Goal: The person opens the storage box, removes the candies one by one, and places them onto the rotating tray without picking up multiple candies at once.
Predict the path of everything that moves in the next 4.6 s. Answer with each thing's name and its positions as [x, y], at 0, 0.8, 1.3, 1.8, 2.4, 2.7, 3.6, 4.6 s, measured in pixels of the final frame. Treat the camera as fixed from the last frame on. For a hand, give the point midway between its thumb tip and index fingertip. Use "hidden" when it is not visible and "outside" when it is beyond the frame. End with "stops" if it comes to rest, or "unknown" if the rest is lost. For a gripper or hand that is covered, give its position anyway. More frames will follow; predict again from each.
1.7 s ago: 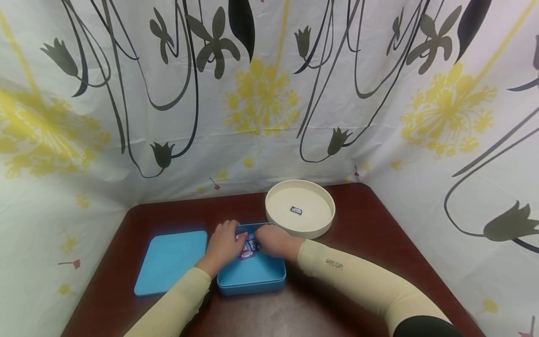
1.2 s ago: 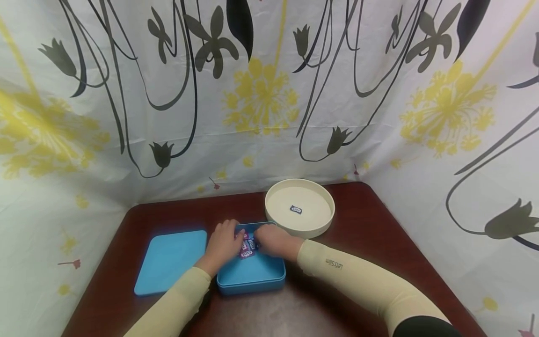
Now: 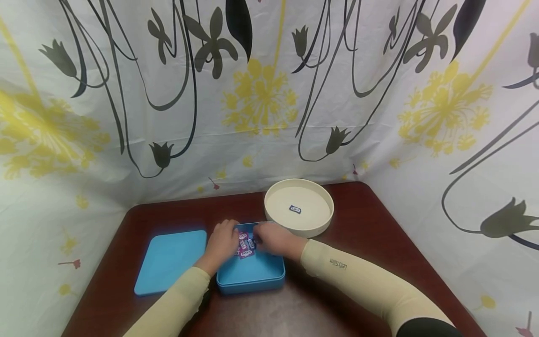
blue wrapped candy: [256, 241] [257, 235] [272, 213] [287, 201] [291, 198] [290, 203] hidden hidden
right hand: [260, 243] [260, 232] [277, 214] [294, 205] [298, 202] [298, 207] [299, 215] [296, 213]

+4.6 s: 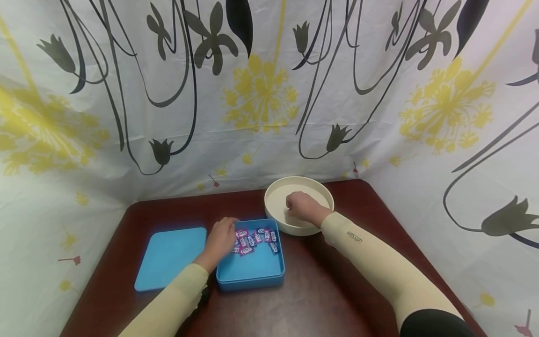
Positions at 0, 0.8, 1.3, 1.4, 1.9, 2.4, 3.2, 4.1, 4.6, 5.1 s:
right hand: [296, 211] [273, 219] [266, 238] [267, 240] [267, 245] stops

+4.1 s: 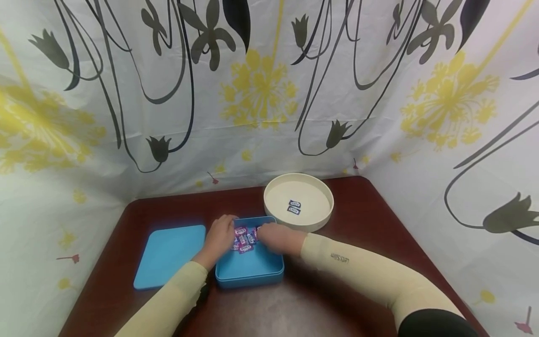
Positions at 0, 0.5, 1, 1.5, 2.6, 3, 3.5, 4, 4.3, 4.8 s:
blue wrapped candy: hidden hidden hidden hidden [264, 231] [266, 224] [282, 211] [300, 201] [302, 204] [302, 206]
right hand: [266, 245] [265, 245] [265, 244] [263, 236] [266, 232] [268, 227] [286, 212] [304, 202] [308, 202] [308, 205]

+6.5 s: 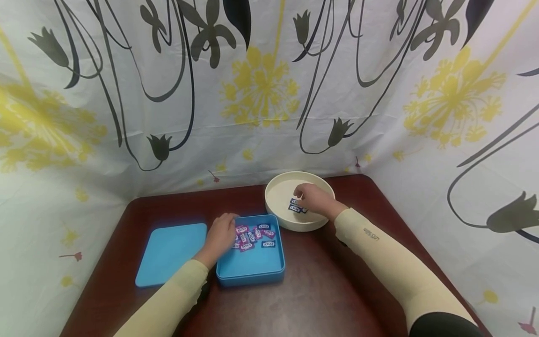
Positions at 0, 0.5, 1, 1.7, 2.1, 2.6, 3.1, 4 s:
right hand: [300, 200] [272, 217] [264, 236] [265, 246] stops

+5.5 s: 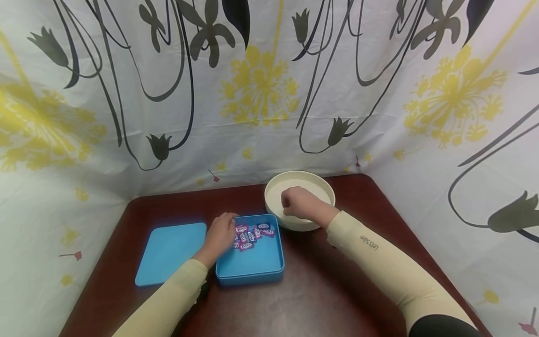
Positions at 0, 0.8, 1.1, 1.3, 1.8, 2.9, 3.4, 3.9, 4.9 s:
blue wrapped candy: hidden [291, 207] [292, 207] [292, 208] [294, 212] hidden [299, 214] stops
right hand: [290, 210] [298, 209] [298, 211] [299, 213] [301, 216] [276, 218] [250, 240] [246, 247] [246, 248]

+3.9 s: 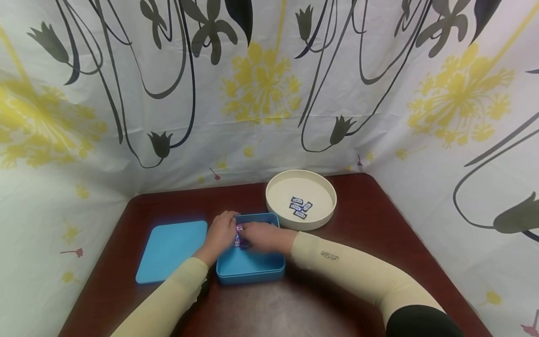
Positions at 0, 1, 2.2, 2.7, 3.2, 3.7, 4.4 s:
pink wrapped candy: [243, 242] [244, 243] [245, 242] [248, 234] [260, 217] [285, 200] [302, 191]
right hand: [247, 246] [247, 247] [248, 250] [253, 237] [264, 218] [290, 203] [308, 194]

